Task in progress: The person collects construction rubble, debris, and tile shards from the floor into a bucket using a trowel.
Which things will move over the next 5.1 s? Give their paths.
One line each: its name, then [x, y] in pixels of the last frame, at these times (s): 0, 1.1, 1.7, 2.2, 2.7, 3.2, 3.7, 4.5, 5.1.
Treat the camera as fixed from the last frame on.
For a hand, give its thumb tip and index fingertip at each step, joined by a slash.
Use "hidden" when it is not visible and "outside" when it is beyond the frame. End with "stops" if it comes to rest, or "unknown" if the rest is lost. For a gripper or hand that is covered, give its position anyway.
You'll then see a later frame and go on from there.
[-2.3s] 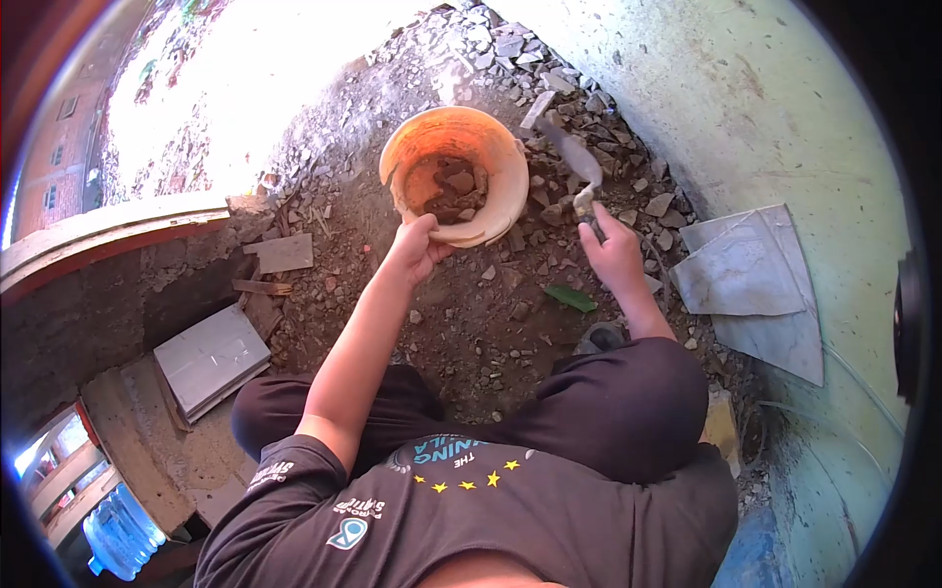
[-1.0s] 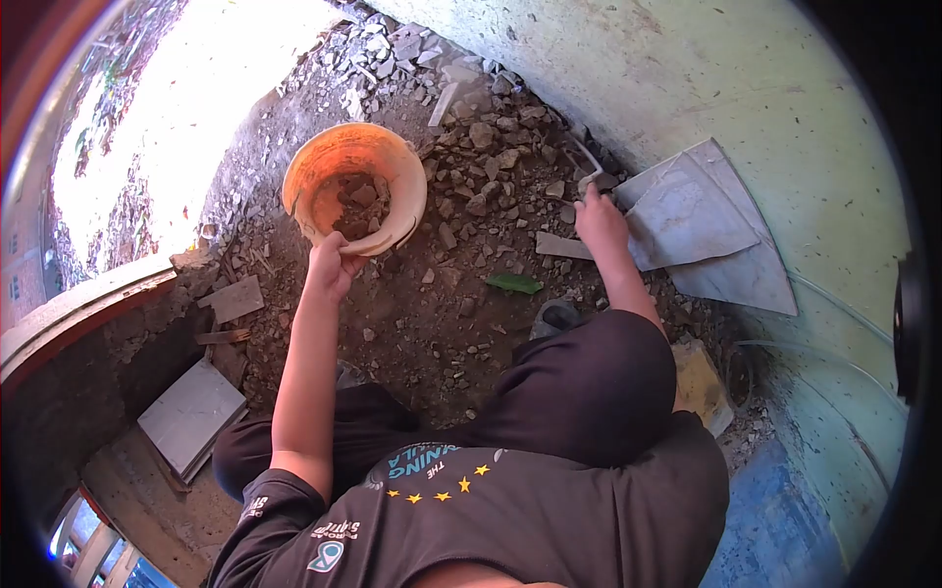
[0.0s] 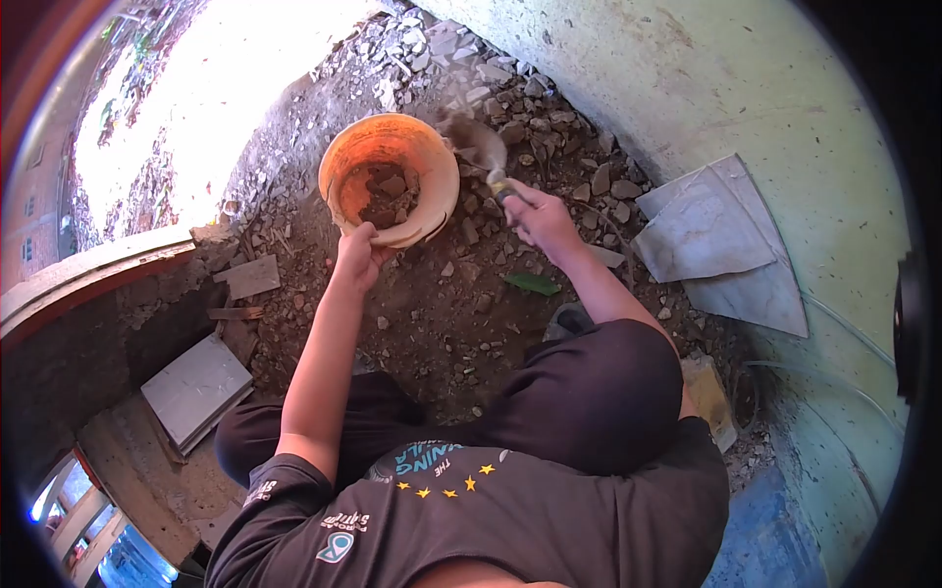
cracked orange plastic bucket: [389, 181] [216, 218] [222, 215] [245, 192] [255, 194] [279, 187] [285, 198] [302, 287] [287, 421]
metal trowel with wooden handle: [492, 162] [538, 126] [570, 121] [543, 162] [575, 125] [536, 178] [505, 232] [403, 239] [365, 529]
left hand: [376, 228]/[377, 217] [209, 277]/[232, 259] [212, 270]/[235, 257] [221, 253]/[246, 247] [235, 245]/[248, 250] [251, 243]/[260, 246] [252, 255]/[258, 264] [299, 351]/[307, 337] [288, 494]/[298, 483]
right hand: [513, 198]/[504, 181] [539, 156]/[548, 145] [562, 146]/[572, 143] [552, 199]/[562, 186] [562, 154]/[575, 152] [534, 216]/[546, 203] [515, 270]/[515, 255] [433, 291]/[432, 290] outside/[389, 580]

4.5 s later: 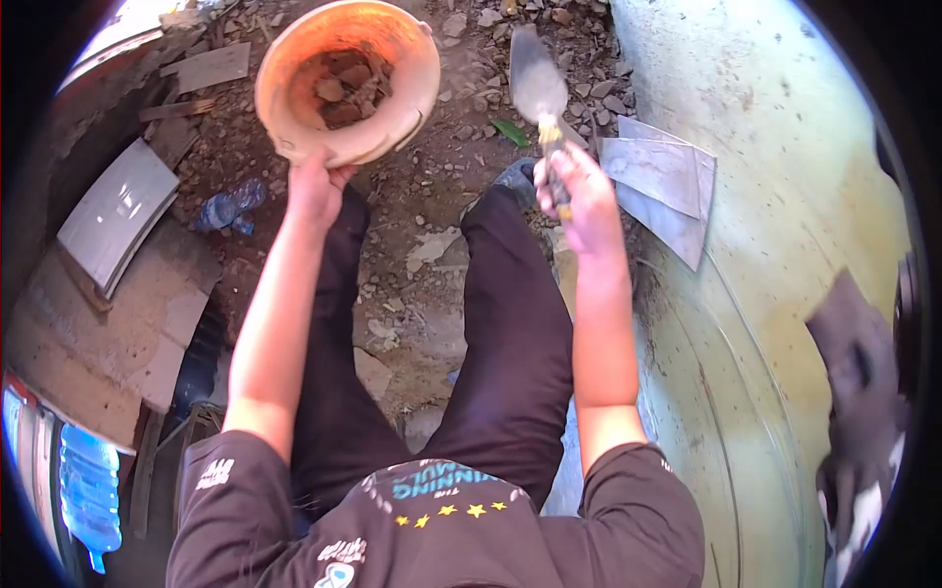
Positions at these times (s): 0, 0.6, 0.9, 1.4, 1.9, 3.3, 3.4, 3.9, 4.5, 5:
cracked orange plastic bucket: [347, 84] [315, 220] [304, 229] [429, 246] [379, 242] [404, 270] [407, 274] [420, 314] [365, 314] [372, 182]
metal trowel with wooden handle: [545, 110] [453, 315] [546, 219] [560, 197] [528, 101] [607, 211] [625, 220] [665, 264] [647, 229] [560, 118]
left hand: [330, 147]/[333, 134] [309, 299]/[314, 285] [331, 305]/[333, 293] [446, 308]/[439, 293] [399, 298]/[394, 285] [429, 328]/[418, 308] [432, 331]/[423, 310] [434, 368]/[426, 345] [375, 364]/[369, 343] [367, 225]/[368, 219]
right hand: [564, 159]/[545, 150] [466, 364]/[462, 358] [543, 261]/[543, 260] [566, 224]/[566, 229] [554, 133]/[549, 135] [639, 233]/[611, 225] [658, 244]/[629, 234] [688, 279]/[667, 267] [660, 241]/[644, 231] [567, 136]/[561, 137]

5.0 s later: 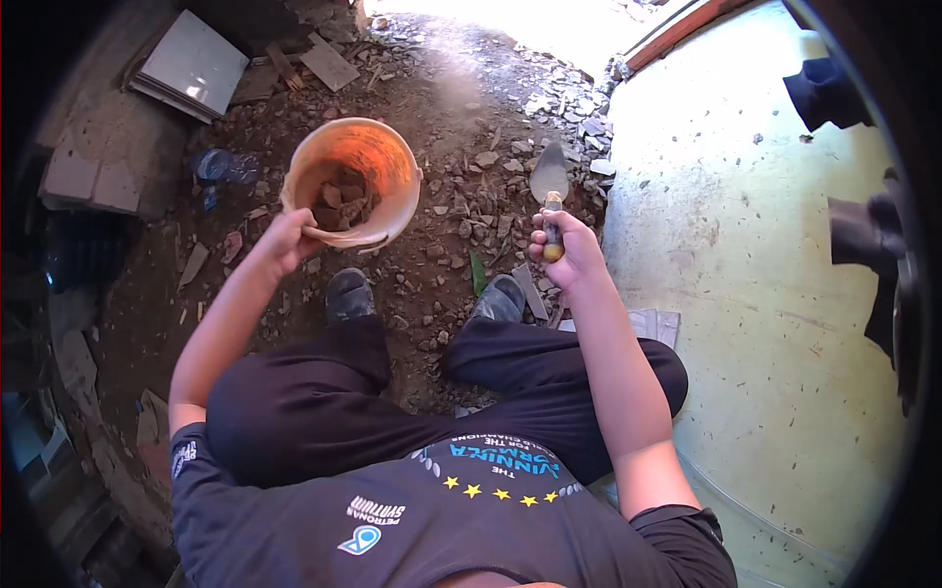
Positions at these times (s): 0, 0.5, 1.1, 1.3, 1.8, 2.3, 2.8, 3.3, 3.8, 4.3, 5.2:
cracked orange plastic bucket: [352, 182] [359, 212] [390, 189] [385, 194] [384, 195] stops
metal trowel with wooden handle: [552, 191] [591, 202] [513, 215] [518, 205] [520, 194] [514, 211] [504, 221] [512, 196] [506, 171] [509, 190] [507, 207]
left hand: [311, 219]/[316, 218] [331, 255]/[342, 251] [367, 226]/[376, 226] [360, 230]/[370, 229] [359, 237]/[371, 237] [350, 236]/[361, 232] stops
right hand: [552, 213]/[545, 216] [572, 210]/[578, 213] [501, 226]/[507, 231] [507, 216]/[504, 224] [509, 211]/[514, 212] [509, 223]/[510, 231] [507, 225]/[504, 235] [508, 204]/[506, 216] [497, 176]/[496, 184] [509, 203]/[520, 205] [518, 219]/[516, 223]

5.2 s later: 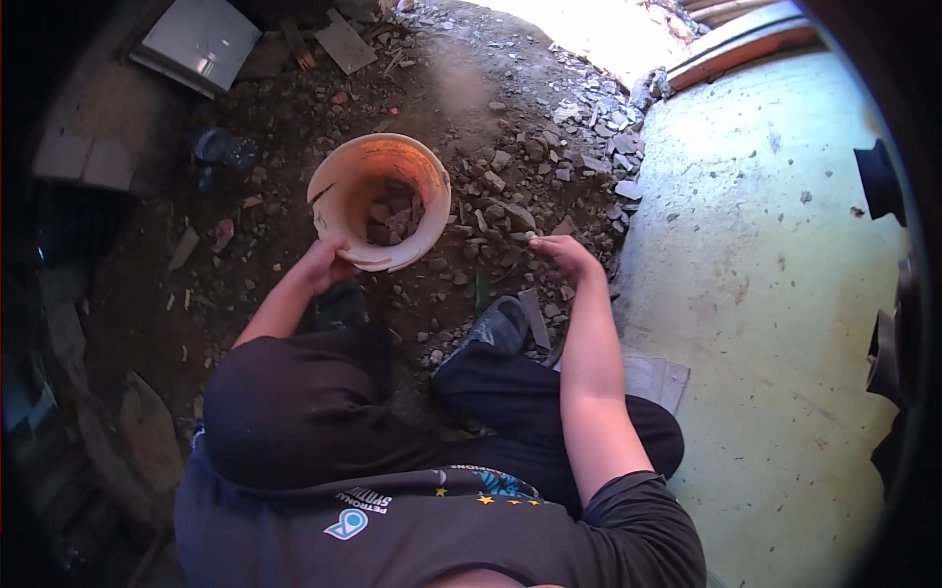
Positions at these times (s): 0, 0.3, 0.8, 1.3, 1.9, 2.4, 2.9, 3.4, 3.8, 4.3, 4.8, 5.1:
metal trowel with wooden handle: [523, 226] [520, 228] [522, 236] [531, 198] [627, 207] [614, 262] [562, 241] [613, 279] [588, 284] [573, 279] [546, 219] [616, 267]
large flat brown tile shard: [509, 210] [507, 212] [509, 221] [515, 176] [358, 201] stops
right hand: [533, 241]/[530, 244] [529, 243]/[528, 243] [528, 249]/[531, 262] [544, 221]/[533, 219] [616, 220]/[612, 230] [589, 270]/[588, 274] [538, 259]/[546, 260] [584, 282]/[585, 287] [558, 280]/[555, 287] [542, 273]/[542, 280] [527, 245]/[525, 247] [604, 272]/[608, 285]

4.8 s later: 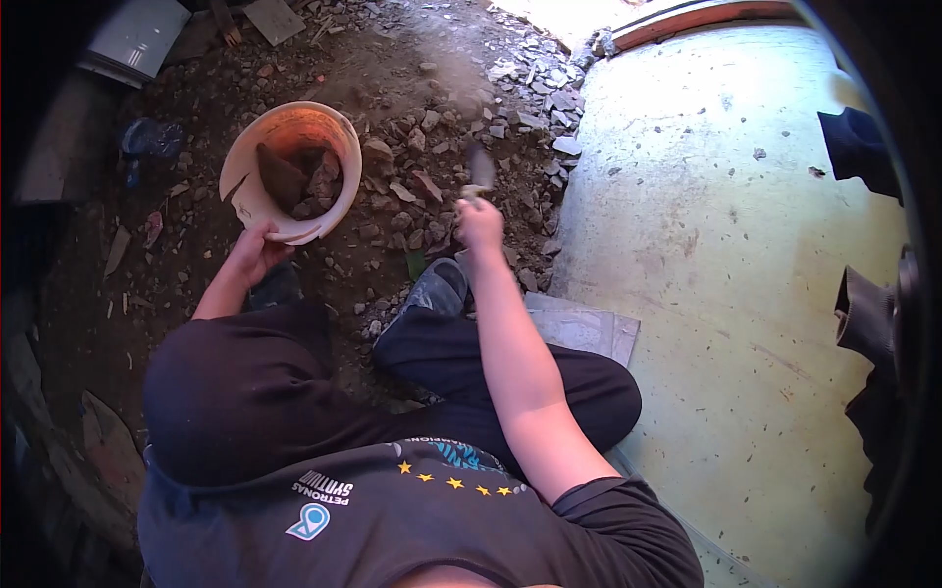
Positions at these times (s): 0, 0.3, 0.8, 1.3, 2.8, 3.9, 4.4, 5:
metal trowel with wooden handle: [480, 176] [556, 222] [550, 229] [540, 239] [549, 201] [527, 183] [456, 199] [461, 178]
right hand: [461, 204]/[459, 206] [543, 228]/[549, 241] [532, 241]/[542, 248] [524, 256]/[527, 257] [532, 212]/[538, 222] [516, 197]/[518, 204] [464, 202]/[463, 222] [470, 192]/[461, 195]

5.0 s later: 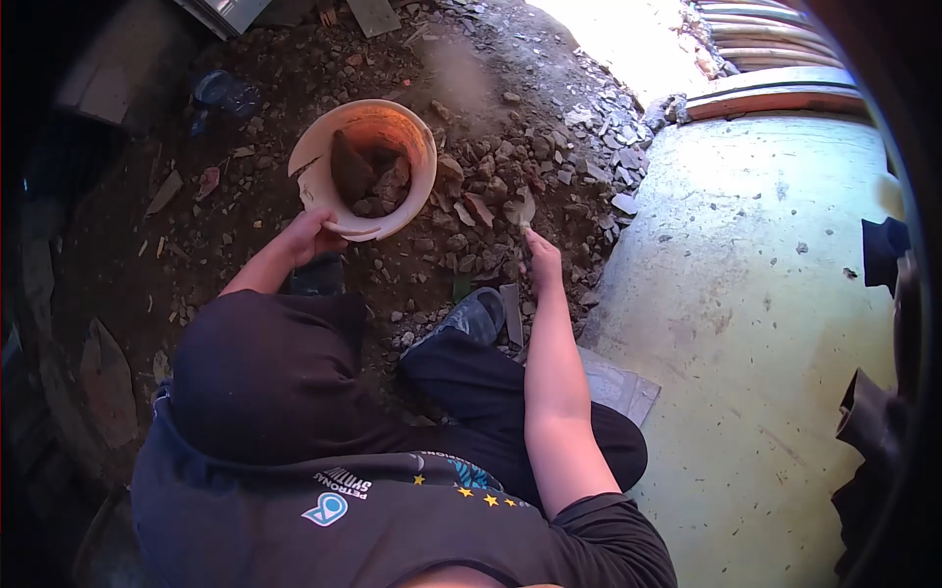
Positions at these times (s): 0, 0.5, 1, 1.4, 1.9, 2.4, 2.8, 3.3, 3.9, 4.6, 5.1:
metal trowel with wooden handle: [524, 215] [463, 171] [592, 211] [547, 213] [593, 239] [585, 206] [608, 259] [567, 244] [622, 248] [562, 223] [567, 238]
right hand: [530, 230]/[520, 231] [489, 201]/[487, 195] [579, 223]/[583, 228] [529, 239]/[542, 234] [563, 245]/[568, 249] [561, 230]/[567, 228] [586, 257]/[584, 261] [546, 262]/[555, 264] [600, 256]/[606, 263] [535, 240]/[544, 241] [554, 255]/[555, 261]

